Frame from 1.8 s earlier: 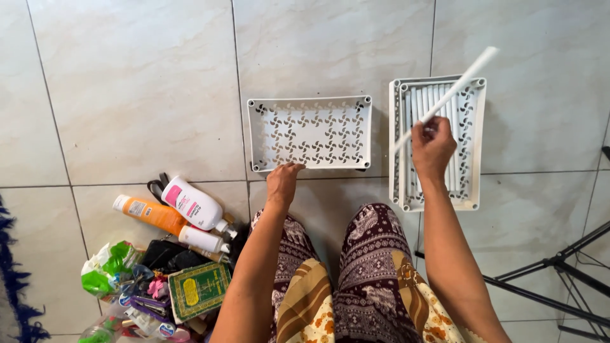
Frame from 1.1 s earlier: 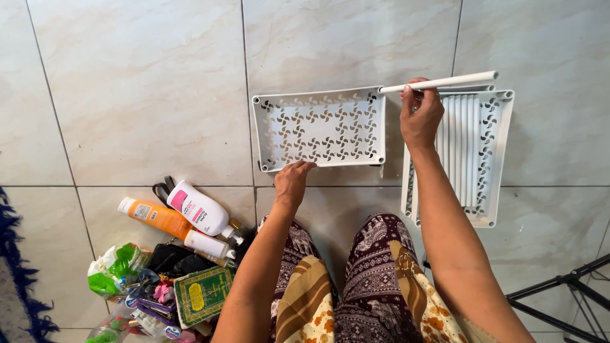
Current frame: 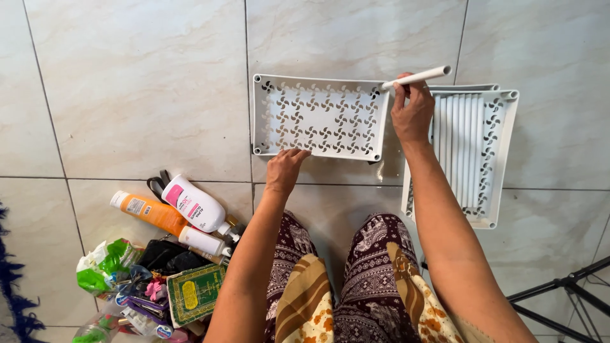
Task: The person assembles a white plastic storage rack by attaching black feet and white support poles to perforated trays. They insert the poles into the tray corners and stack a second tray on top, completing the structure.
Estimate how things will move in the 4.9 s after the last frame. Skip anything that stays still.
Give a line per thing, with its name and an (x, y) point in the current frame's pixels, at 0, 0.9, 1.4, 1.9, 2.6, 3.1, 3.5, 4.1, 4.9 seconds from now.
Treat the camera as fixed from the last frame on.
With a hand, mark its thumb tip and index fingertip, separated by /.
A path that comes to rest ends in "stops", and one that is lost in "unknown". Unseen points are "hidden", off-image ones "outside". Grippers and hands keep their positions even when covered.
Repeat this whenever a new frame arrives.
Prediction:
white perforated tray with black feet: (320, 118) (320, 117) (319, 118) (318, 117) (315, 114) (313, 109) (314, 108) (314, 107) (336, 103)
white plastic support pole: (416, 78) (412, 76) (448, 49) stops
white plastic support pole: hidden hidden hidden (425, 140) (473, 149) (424, 157) (410, 157) (403, 161) (431, 162)
left hand: (298, 159)/(307, 153) (297, 157)/(306, 153) (300, 158)/(308, 152) (298, 159)/(307, 151) (296, 155)/(306, 149) (297, 152)/(307, 146) (298, 151)/(308, 144) (297, 150)/(307, 144) (289, 148)/(295, 142)
right hand: (397, 81)/(400, 79) (395, 80)/(399, 76) (424, 136)/(429, 135) (420, 148)/(430, 140) (461, 137)/(469, 136) (414, 148)/(417, 146) (401, 149)/(402, 146) (391, 152)/(394, 148) (415, 149)/(416, 148)

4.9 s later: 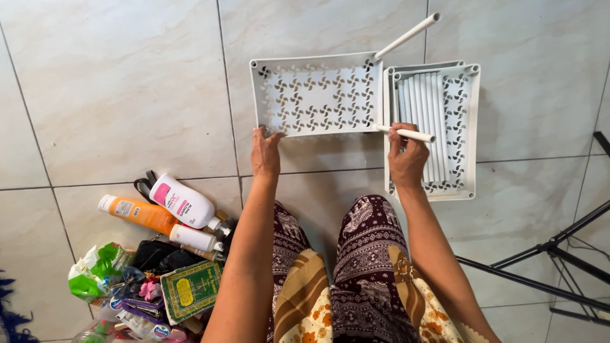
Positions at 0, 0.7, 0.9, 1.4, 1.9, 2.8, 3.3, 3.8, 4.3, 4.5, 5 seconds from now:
white perforated tray with black feet: (317, 95) (320, 95) (316, 96) (319, 93) (324, 93) (334, 87) (335, 88) (334, 84) (324, 89) (321, 89) (319, 92)
white plastic support pole: hidden hidden hidden (409, 134) (445, 169) (282, 126) (267, 133) (261, 134) (253, 139) stops
left hand: (276, 141)/(282, 136) (279, 138)/(281, 124) (272, 137)/(262, 118) (267, 138)/(260, 122) (266, 135)/(262, 121) (271, 131)/(269, 123) stops
right hand: (392, 127)/(394, 127) (397, 139)/(405, 126) (409, 146)/(412, 144) (405, 155)/(412, 157) (401, 164)/(407, 163) (272, 131)/(273, 123) (265, 134)/(265, 127) (265, 136)/(261, 127) (347, 139)/(348, 136) (407, 147)/(409, 144) (403, 154)/(408, 153)

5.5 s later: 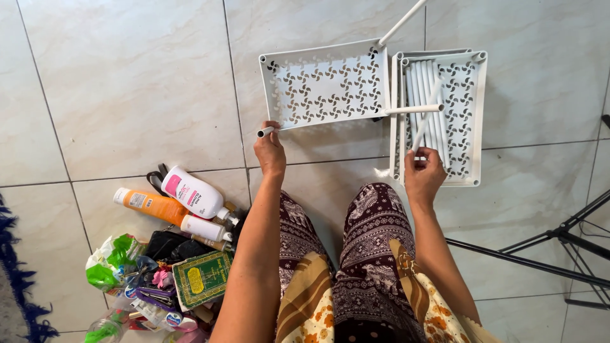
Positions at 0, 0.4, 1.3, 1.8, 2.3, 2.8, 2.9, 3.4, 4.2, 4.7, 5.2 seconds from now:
white plastic support pole: (426, 119) (430, 145) (303, 45) (248, 13) (227, 18) (234, 19) stops
bunch of white plastic poles: (429, 114) (429, 114) (429, 114) (429, 114) (429, 114) (429, 114) (429, 114) (429, 114) (421, 97) (417, 106) (437, 109)
left hand: (272, 131)/(275, 126) (281, 135)/(270, 140) (306, 132)/(309, 127) (310, 129)/(308, 127) (312, 128)/(308, 126) (310, 130)/(302, 121) (305, 130)/(298, 118) (296, 130)/(288, 119) (392, 160)/(386, 144) (380, 152)/(376, 139) (372, 161)/(366, 143)
right hand: (410, 151)/(416, 152) (405, 153)/(415, 152) (299, 72)/(300, 64) (266, 46)/(267, 40) (258, 49)/(256, 39) (265, 59)/(269, 41) (285, 74)/(287, 60) (386, 136)/(386, 135) (400, 137)/(442, 115) (460, 146)/(465, 141) (481, 153)/(482, 148)

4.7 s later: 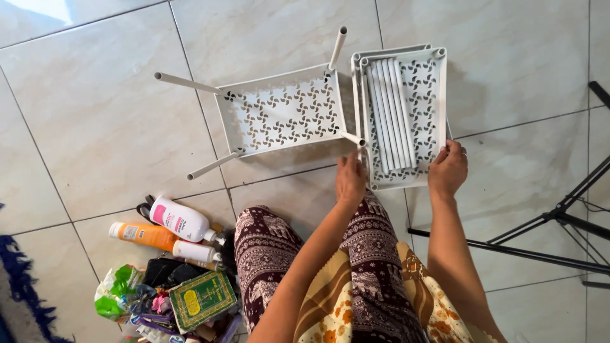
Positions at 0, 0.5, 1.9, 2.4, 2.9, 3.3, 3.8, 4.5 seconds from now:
white perforated tray: (359, 114) (369, 117) (342, 199) (345, 195) (340, 192) (327, 174) (327, 189) (323, 179)
white perforated tray: (404, 119) (424, 121) (411, 118) (398, 116) stops
bunch of white plastic poles: (391, 114) (409, 115) (423, 109) (404, 108) stops
white plastic support pole: hidden hidden (364, 207) (364, 207) (364, 207) (334, 208) (413, 139) hidden
left hand: (363, 165)/(358, 152) (358, 174)/(351, 157) (276, 242)/(285, 216) (275, 234)/(284, 211) (256, 204)/(259, 189) (258, 195)/(267, 185) (257, 194)/(268, 190) (256, 186)/(266, 182)
right hand: (444, 147)/(448, 141) (466, 152)/(465, 147) (456, 140)/(456, 135) (441, 124)/(413, 131) (432, 171)/(422, 158) (362, 219)/(366, 205) (415, 167)/(408, 167) (413, 132)/(394, 139)

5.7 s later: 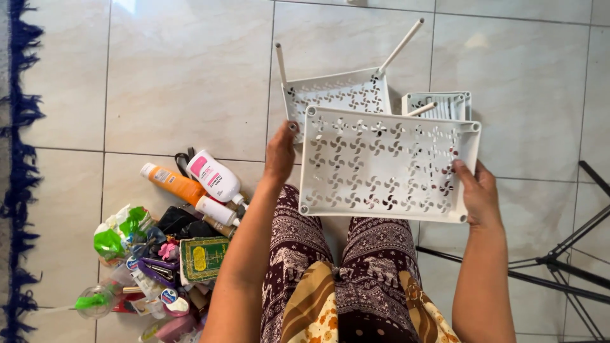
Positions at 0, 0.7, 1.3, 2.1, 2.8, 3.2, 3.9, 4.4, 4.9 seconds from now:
white perforated tray with black feet: (337, 99) (325, 87) (296, 122) (300, 138) (298, 135) (300, 134) (349, 146) stops
white plastic support pole: (294, 128) (295, 139) (295, 149) (295, 149) (295, 149) (295, 149) hidden hidden hidden
white plastic support pole: (281, 65) (281, 65) (281, 65) (288, 76) (295, 73) (291, 78) hidden hidden hidden
white perforated tray: (389, 165) (392, 140) (398, 101) (387, 114) (395, 126) (393, 99) (388, 97) (391, 97) (384, 95)
left hand: (291, 132)/(294, 124) (302, 145)/(302, 136) (286, 110)/(267, 88) (288, 81)/(288, 67) (297, 78)/(299, 65) (296, 72)/(297, 57) (297, 65)/(303, 58) (286, 55)/(304, 55) (297, 48)/(300, 56)
right hand: (458, 164)/(456, 155) (464, 120)/(462, 117) (470, 87)/(466, 85) (456, 91)/(450, 103) (467, 111)/(459, 120) (465, 86)/(460, 98) (459, 88)/(460, 95) stops

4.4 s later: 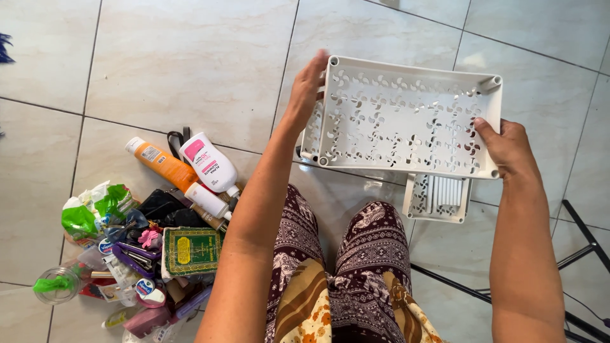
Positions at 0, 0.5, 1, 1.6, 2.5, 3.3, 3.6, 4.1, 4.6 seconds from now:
white perforated tray: (410, 117) (410, 117) (408, 115) (412, 108) (408, 112) (407, 111) (407, 113) (394, 110) (416, 108)
left hand: (319, 56)/(333, 58) (333, 51)/(330, 59) (304, 111)/(307, 91) (322, 162)/(320, 146) (321, 156)/(319, 144) (302, 130)/(313, 134) (308, 129)/(316, 131) (303, 117)/(297, 112) (448, 181)/(460, 167)
right hand: (478, 122)/(476, 128) (478, 123)/(477, 128) (479, 121)/(478, 125) (481, 115)/(479, 120) (476, 121)/(473, 121) (471, 131)/(469, 129) (468, 131)/(467, 128) (457, 135)/(452, 132) (437, 175)/(438, 163)

